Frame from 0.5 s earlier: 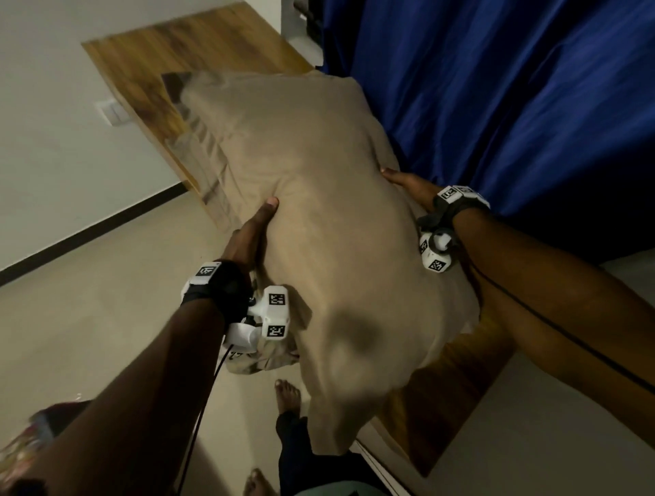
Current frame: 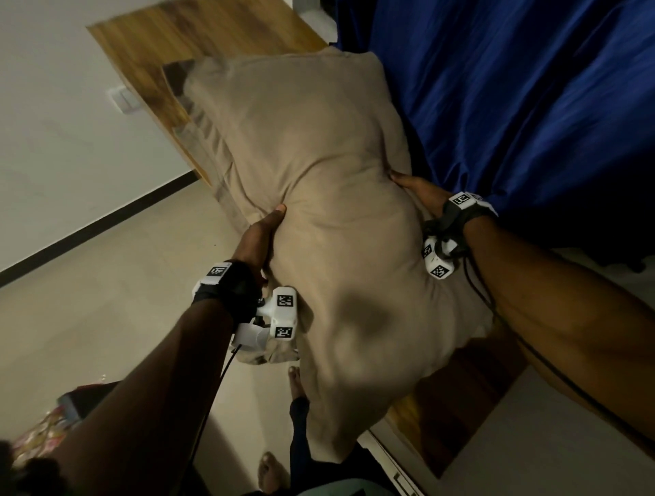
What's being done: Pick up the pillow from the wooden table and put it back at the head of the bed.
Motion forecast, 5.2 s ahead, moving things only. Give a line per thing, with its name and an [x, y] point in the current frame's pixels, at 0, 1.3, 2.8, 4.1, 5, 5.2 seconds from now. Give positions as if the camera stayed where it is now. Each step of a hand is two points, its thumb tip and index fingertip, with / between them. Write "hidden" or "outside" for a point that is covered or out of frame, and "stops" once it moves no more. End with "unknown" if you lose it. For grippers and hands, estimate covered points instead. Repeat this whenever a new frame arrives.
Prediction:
beige pillow: [338, 230] outside hidden hidden hidden hidden
left hand: [282, 212]/[283, 226] outside unknown
right hand: [384, 172]/[383, 188] outside unknown

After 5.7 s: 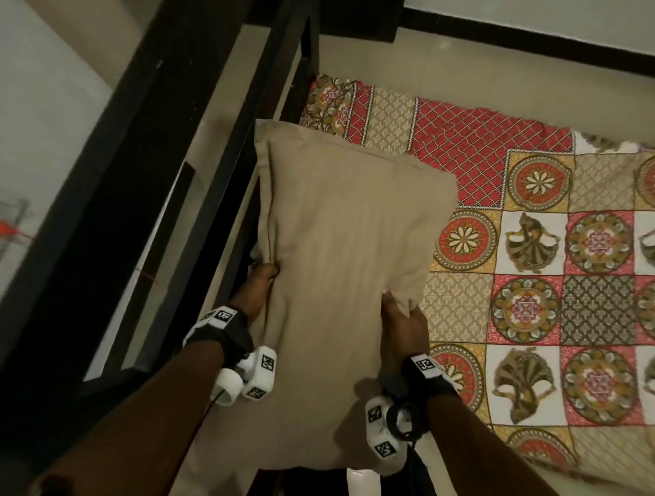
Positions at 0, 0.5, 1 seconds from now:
beige pillow: [333, 297] [364, 160] [370, 140]
left hand: [280, 262]/[280, 260] [315, 94]/[307, 109] [350, 97]/[339, 92]
right hand: [387, 290]/[402, 296] [445, 115]/[457, 139] [417, 99]/[418, 93]

